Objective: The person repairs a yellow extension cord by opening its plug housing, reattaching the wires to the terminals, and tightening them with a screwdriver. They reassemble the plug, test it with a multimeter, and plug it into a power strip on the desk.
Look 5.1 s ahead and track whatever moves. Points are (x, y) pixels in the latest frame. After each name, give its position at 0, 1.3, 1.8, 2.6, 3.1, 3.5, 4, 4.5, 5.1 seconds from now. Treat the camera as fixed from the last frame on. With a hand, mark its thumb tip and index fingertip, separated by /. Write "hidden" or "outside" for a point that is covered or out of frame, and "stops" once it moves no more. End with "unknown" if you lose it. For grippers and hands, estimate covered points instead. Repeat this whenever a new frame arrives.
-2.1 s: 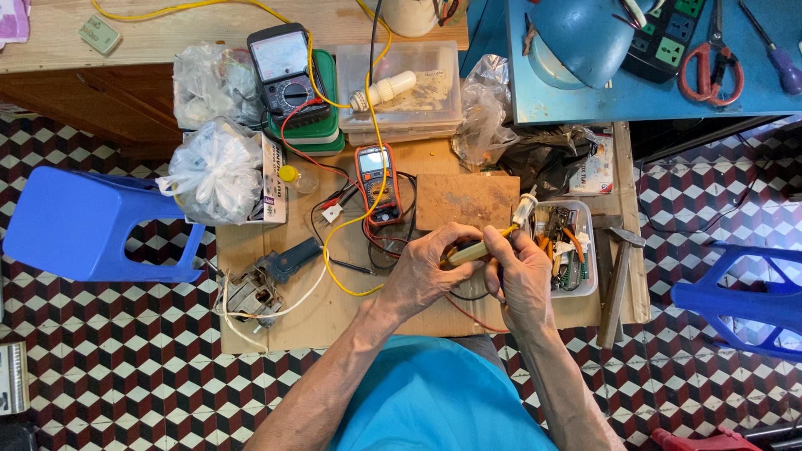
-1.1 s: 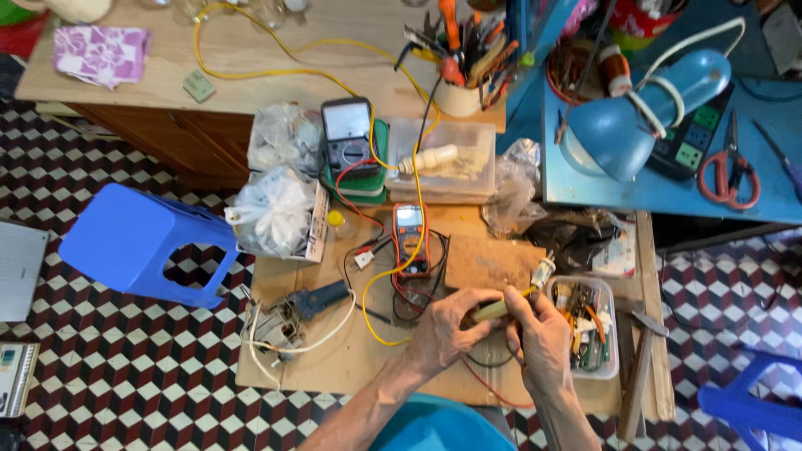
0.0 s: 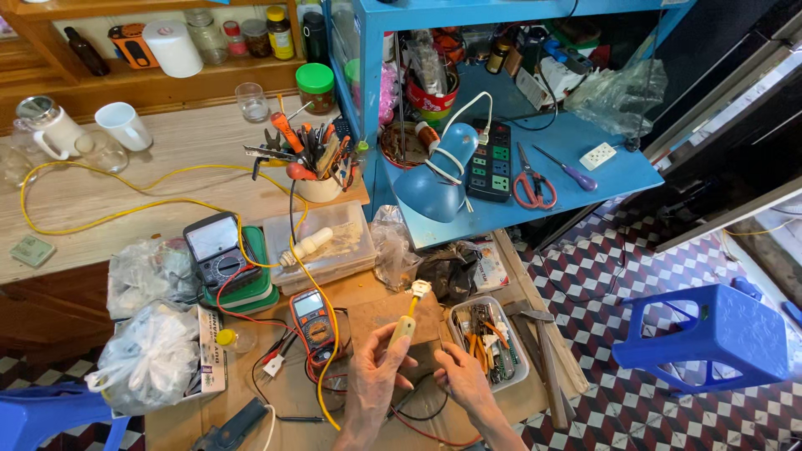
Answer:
yellow cord with cream plug and inline switch: (405, 328) (501, 184) (472, 172) (470, 186) (472, 191) (469, 190) (464, 195) (468, 196) (485, 187)
left hand: (403, 340)/(402, 325) (429, 311)/(424, 296) (425, 287)/(414, 273) (434, 300)/(426, 286) (433, 314)/(430, 303) (445, 330)/(439, 319) (390, 395)/(376, 379) (403, 392)/(390, 378) (415, 349)/(401, 333)
right hand: (439, 348)/(440, 346) (494, 180)/(488, 172) (467, 182)/(464, 175) (467, 189)/(459, 185) (479, 194)/(475, 181) (470, 192)/(461, 195) (470, 192)/(464, 198) (472, 192)/(465, 196) (488, 179)/(480, 185)

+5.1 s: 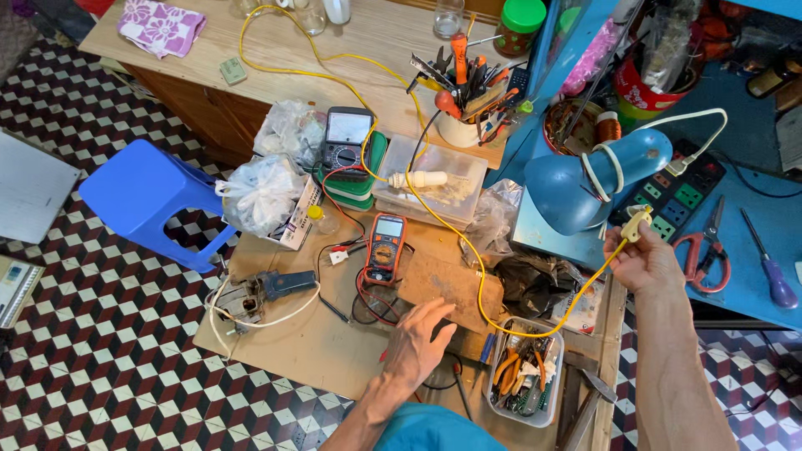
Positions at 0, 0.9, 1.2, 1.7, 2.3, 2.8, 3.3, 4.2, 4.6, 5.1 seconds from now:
yellow cord with cream plug and inline switch: (634, 225) (627, 231) (631, 230) (619, 228) (614, 227) (609, 228) (592, 227) (610, 229) stops
left hand: (450, 330)/(447, 307) (458, 355)/(455, 297) (460, 354)/(457, 296) (452, 353)/(452, 296) (448, 352)/(448, 296) (445, 354)/(447, 294) (430, 351)/(437, 293) (451, 290)/(449, 248) (452, 217)/(460, 171) (451, 223)/(459, 179)
right hand: (644, 219)/(630, 219) (638, 226)/(630, 221) (643, 223)/(635, 220) (631, 221)/(623, 220) (624, 219)/(610, 223) (620, 220)/(610, 218) (602, 222)/(606, 217) (620, 222)/(608, 220) (616, 223)/(605, 221) (620, 224)/(621, 220)

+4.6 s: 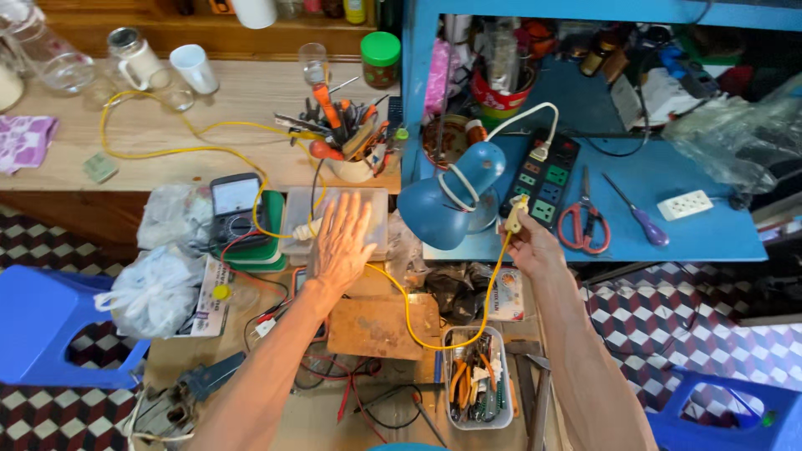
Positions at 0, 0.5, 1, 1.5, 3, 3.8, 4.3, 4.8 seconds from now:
left hand: (374, 246)/(367, 202) (377, 250)/(371, 208) (377, 249)/(366, 207) (370, 250)/(358, 206) (373, 257)/(363, 213) (370, 251)/(359, 210) (373, 257)/(361, 219) (371, 258)/(358, 219)
right hand: (521, 208)/(513, 209) (525, 208)/(526, 204) (525, 209)/(519, 209) (519, 209)/(510, 212) (510, 214)/(510, 205) (519, 211)/(520, 198) (518, 216)/(510, 222) (531, 222)/(539, 204)

